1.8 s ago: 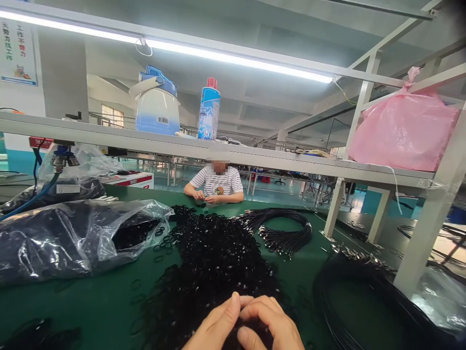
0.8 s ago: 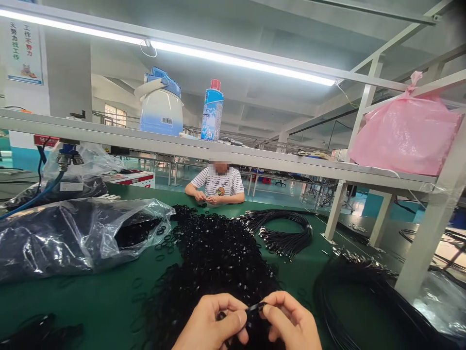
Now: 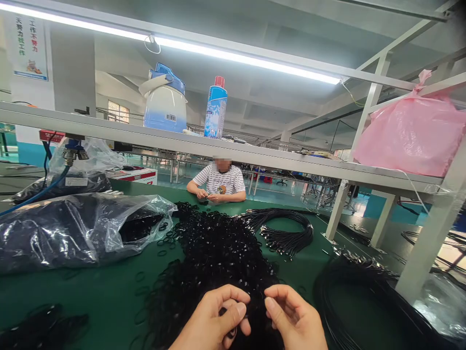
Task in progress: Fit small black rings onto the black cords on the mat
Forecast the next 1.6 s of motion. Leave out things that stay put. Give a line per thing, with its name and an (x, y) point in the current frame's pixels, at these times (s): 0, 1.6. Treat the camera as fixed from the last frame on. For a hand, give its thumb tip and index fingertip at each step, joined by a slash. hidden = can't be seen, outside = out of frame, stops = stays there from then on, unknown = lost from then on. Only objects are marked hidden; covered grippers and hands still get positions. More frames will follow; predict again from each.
left hand: (252, 300)/(250, 304) (249, 312)/(249, 317)
right hand: (266, 296)/(265, 296) (259, 304)/(255, 305)

